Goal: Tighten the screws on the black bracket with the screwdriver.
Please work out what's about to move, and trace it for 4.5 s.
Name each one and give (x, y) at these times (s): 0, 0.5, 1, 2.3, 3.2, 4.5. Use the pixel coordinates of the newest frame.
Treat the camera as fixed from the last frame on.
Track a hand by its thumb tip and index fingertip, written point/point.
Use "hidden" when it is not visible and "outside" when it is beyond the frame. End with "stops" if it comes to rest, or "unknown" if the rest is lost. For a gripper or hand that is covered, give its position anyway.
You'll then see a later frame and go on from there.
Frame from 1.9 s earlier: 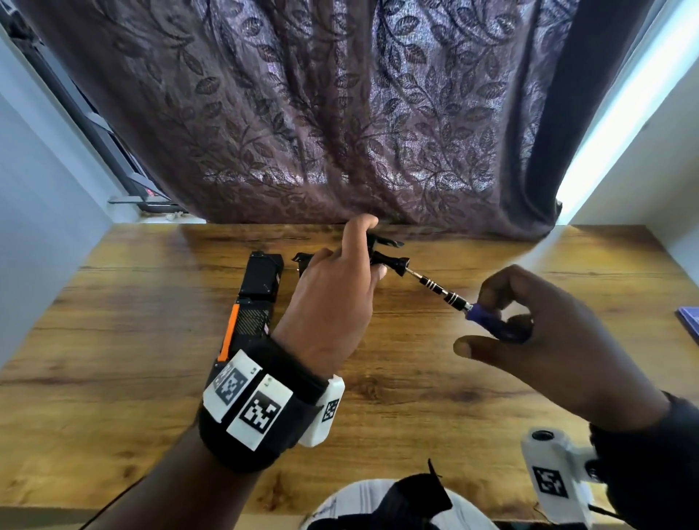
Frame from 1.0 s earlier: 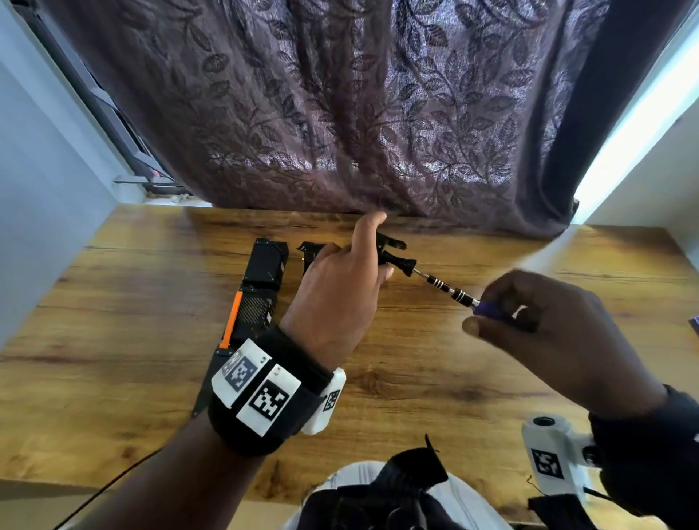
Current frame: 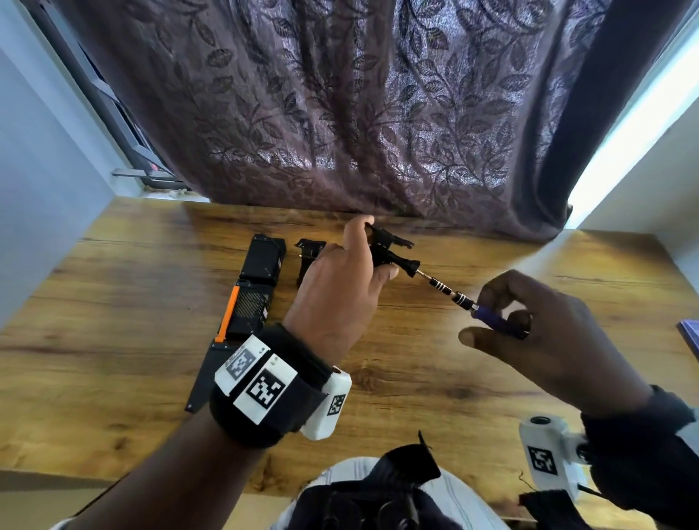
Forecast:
black bracket with thumb screw: (388, 249) (388, 247) (393, 245) (423, 249) (433, 258) (306, 300)
blue and black screwdriver: (481, 313) (479, 299) (495, 294) (518, 314) (528, 308) (461, 329)
small metal screwdriver bit: (424, 274) (426, 271) (430, 266) (461, 275) (472, 279) (411, 313)
left hand: (395, 267)/(370, 217) (397, 261)/(368, 216) (400, 256)/(381, 224) (430, 262)/(409, 228) (443, 269)/(422, 239) (302, 313)/(288, 295)
right hand: (460, 332)/(483, 320) (474, 305)/(485, 308) (489, 307)/(487, 294) (509, 331)/(522, 322) (527, 314)/(536, 325) (451, 336)/(473, 352)

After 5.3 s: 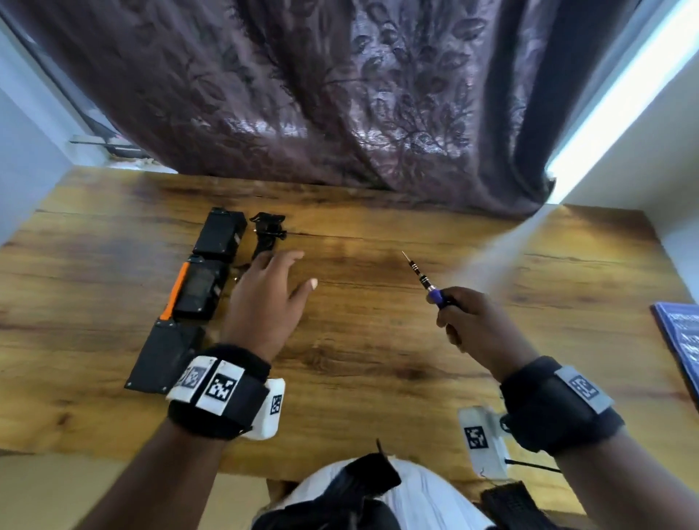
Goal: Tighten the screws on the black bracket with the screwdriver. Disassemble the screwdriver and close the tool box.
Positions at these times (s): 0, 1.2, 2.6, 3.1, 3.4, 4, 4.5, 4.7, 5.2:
blue and black screwdriver: (435, 295) (535, 326) (551, 347) stops
tool box with clear lid: (680, 341) (680, 341) (548, 321) (599, 347) (601, 347) (574, 345) (552, 343) (552, 342) (571, 343)
small metal screwdriver bit: (406, 257) (474, 286) hidden hidden hidden hidden hidden (473, 284) (473, 284)
left hand: (311, 283)/(295, 253) (472, 343)/(471, 308) (514, 332)/(542, 283) (527, 346)/(544, 305) (519, 342)/(543, 303) (536, 328)/(587, 267) (495, 282)/(513, 248) (483, 290)/(493, 255) (484, 316)/(484, 287)
right hand: (444, 317)/(433, 313) (480, 332)/(501, 338) (547, 357)/(568, 325) (548, 343)/(557, 323) (547, 335)/(546, 335) (582, 314)/(588, 319) (600, 285)/(591, 276) (596, 288)/(588, 274) (628, 355)/(614, 346)

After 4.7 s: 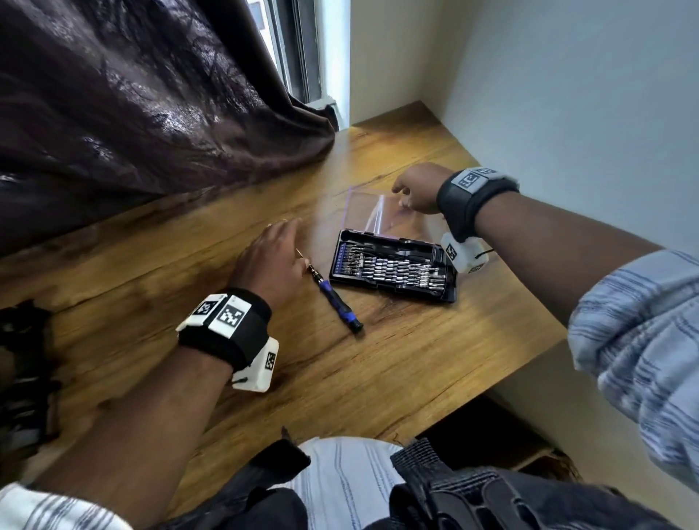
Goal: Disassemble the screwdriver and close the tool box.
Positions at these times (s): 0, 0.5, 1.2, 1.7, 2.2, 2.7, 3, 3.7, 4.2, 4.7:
blue and black screwdriver: (335, 301) (335, 301) (335, 301) (335, 301) (335, 301) (335, 301) (335, 301) (335, 301) (277, 301) (195, 264)
tool box with clear lid: (393, 267) (395, 269) (398, 269) (394, 267) (396, 269) (359, 285) stops
blue bit holder strip: hidden hidden hidden (438, 276) (440, 276) (356, 301) (295, 348) (293, 356) stops
small metal screwdriver bit: (300, 255) (300, 255) (300, 255) (300, 255) (300, 255) (300, 255) (300, 255) (300, 255) (280, 231) (282, 215)
left hand: (304, 258)/(298, 217) (314, 286)/(303, 255) (359, 305)/(351, 252) (356, 302)/(347, 252) (358, 302)/(348, 253) (298, 317)/(287, 277) (245, 350)/(234, 312) (218, 326)/(212, 288) (198, 279)/(197, 250) (252, 250)/(261, 248)
right hand: (403, 198)/(396, 187) (442, 251)/(430, 249) (447, 283)/(440, 282) (443, 271)/(441, 279) (456, 272)/(453, 278) (369, 293)/(372, 295) (301, 338)/(299, 338) (309, 257)/(318, 254) (282, 249)/(293, 250) (259, 234)/(266, 233)

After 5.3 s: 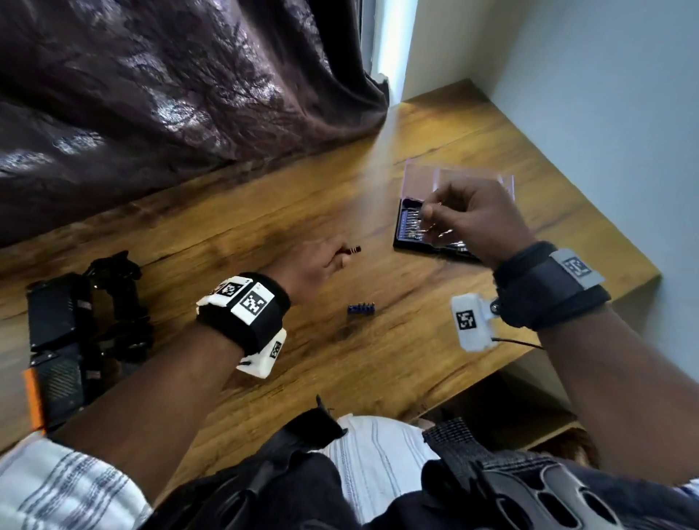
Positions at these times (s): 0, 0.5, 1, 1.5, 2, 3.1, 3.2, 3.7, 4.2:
blue and black screwdriver: (343, 251) (340, 259) (332, 260) stops
blue bit holder strip: (362, 309) (362, 309) (362, 309) (361, 308) (367, 250) (398, 228) (399, 228) (395, 226) (390, 222)
small metal screwdriver bit: (428, 227) (425, 282) (420, 291) (384, 291) (377, 215) (384, 215) (384, 215) (380, 215) (378, 207)
left hand: (346, 252)/(345, 256) (329, 267)/(349, 224) (329, 284)/(339, 244) (360, 315)/(357, 296) (358, 259)/(355, 248) (391, 239)/(385, 226) (392, 239)/(385, 227) (386, 235)/(381, 224) (379, 230)/(373, 220)
right hand: (425, 209)/(426, 212) (435, 286)/(434, 281) (429, 297)/(425, 294) (395, 289)/(391, 290) (397, 209)/(390, 211) (387, 205)/(385, 202) (388, 207)/(385, 206) (383, 202)/(386, 204) (390, 196)/(388, 199)

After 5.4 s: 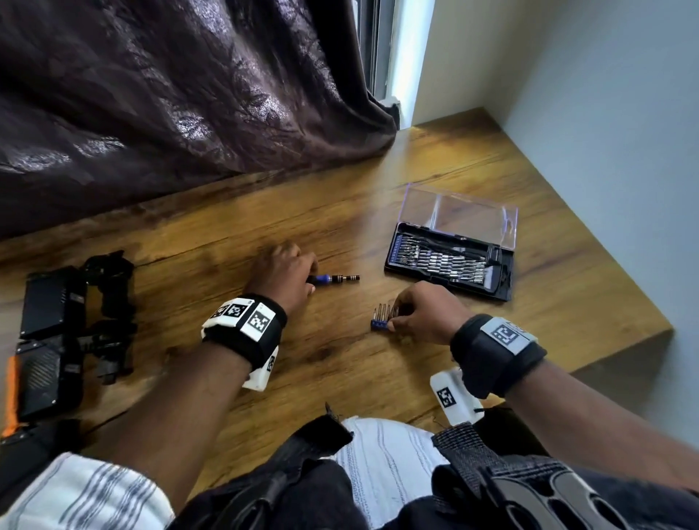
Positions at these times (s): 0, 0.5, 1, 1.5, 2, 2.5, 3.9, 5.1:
blue and black screwdriver: (320, 280) (326, 266) (429, 239) (432, 235) stops
blue bit holder strip: (382, 321) (386, 318) (386, 318) (386, 318) (386, 318) (386, 318) (388, 319) (495, 275)
left hand: (315, 284)/(316, 266) (318, 270)/(320, 263) (417, 238)/(428, 227) (380, 230)/(394, 214) (401, 231)/(406, 218) (399, 234)/(406, 222) (381, 326)/(380, 313) (400, 281)/(415, 212)
right hand: (389, 323)/(397, 322) (394, 309)/(402, 302) (467, 251)/(462, 250) (482, 238)/(478, 238) (484, 250)/(482, 242) (505, 249)/(483, 247) (398, 321)/(395, 316) (511, 276)/(509, 283)

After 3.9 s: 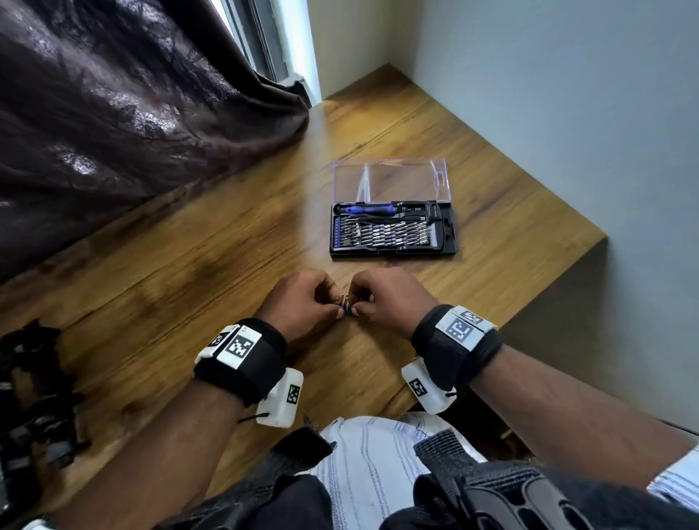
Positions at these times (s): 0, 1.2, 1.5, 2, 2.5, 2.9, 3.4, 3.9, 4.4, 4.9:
blue bit holder strip: (346, 306) (438, 232) (434, 232) (434, 231) (433, 235) hidden hidden hidden hidden hidden
left hand: (341, 315)/(336, 302) (350, 263)/(346, 190) (349, 265)/(345, 191) (349, 267)/(345, 191) (348, 265)/(344, 188) (346, 267)/(343, 190) (346, 264)/(316, 188) (308, 208)/(315, 214) (356, 249)/(334, 206) (356, 251)/(335, 201)
right hand: (356, 305)/(353, 300) (453, 229)/(452, 236) (450, 230)/(447, 236) (440, 220)/(443, 234) (438, 227)/(440, 237) (462, 190)/(459, 205) (431, 154)/(427, 151) (445, 210)/(438, 198) (429, 253)/(422, 227) (419, 254)/(422, 228)

